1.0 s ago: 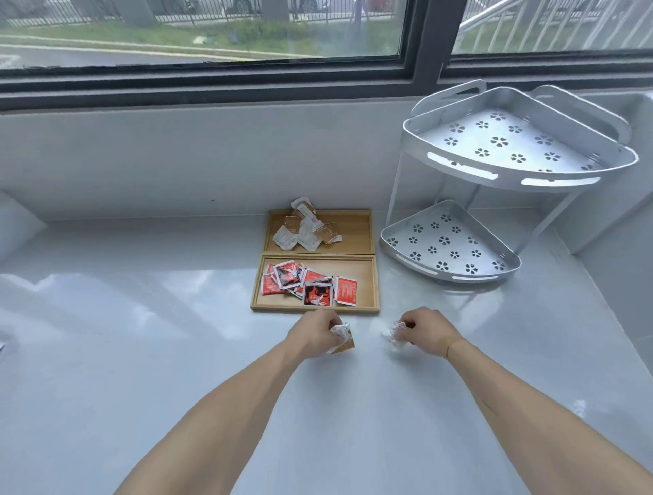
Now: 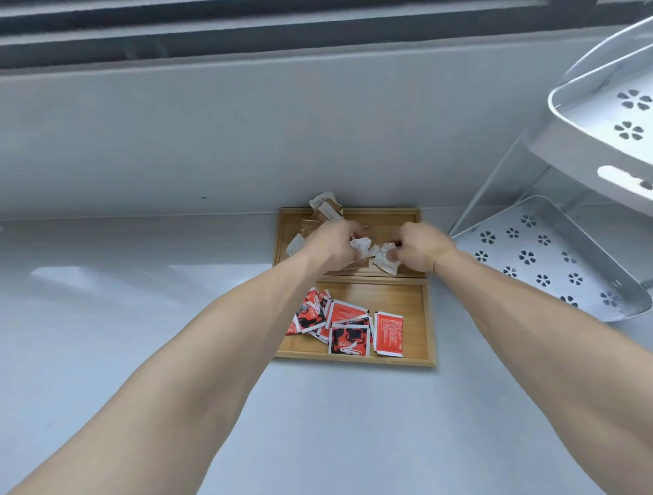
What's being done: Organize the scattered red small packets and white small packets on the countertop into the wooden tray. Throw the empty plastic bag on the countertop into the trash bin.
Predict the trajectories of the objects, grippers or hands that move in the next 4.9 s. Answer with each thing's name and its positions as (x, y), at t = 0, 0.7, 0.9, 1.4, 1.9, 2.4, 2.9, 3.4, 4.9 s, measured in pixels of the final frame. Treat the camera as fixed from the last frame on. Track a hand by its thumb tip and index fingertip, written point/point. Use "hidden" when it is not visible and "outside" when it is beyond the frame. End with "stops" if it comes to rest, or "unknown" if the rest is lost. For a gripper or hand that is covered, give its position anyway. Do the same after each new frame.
left hand: (356, 253)/(359, 233) (358, 263)/(345, 232) (359, 288)/(347, 254) (385, 408)/(363, 384) outside/(459, 468) outside outside outside outside
right hand: (392, 253)/(398, 254) (388, 259)/(394, 240) (388, 279)/(400, 269) (435, 405)/(442, 391) outside outside outside outside outside

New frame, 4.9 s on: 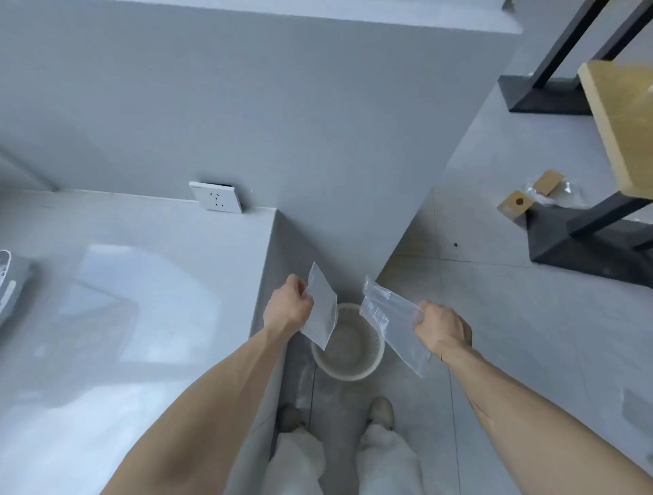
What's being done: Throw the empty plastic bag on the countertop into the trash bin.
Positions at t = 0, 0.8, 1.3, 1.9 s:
clear plastic bag: (320, 306) (331, 340) (331, 345) hidden
clear plastic bag: (395, 325) (364, 344) (353, 344) hidden
left hand: (305, 293)/(304, 292) (329, 335)/(325, 330) (333, 344)/(330, 339) (338, 337)/(335, 333)
right hand: (428, 318)/(420, 314) (378, 340)/(379, 341) (361, 342)/(365, 342) (366, 334)/(364, 334)

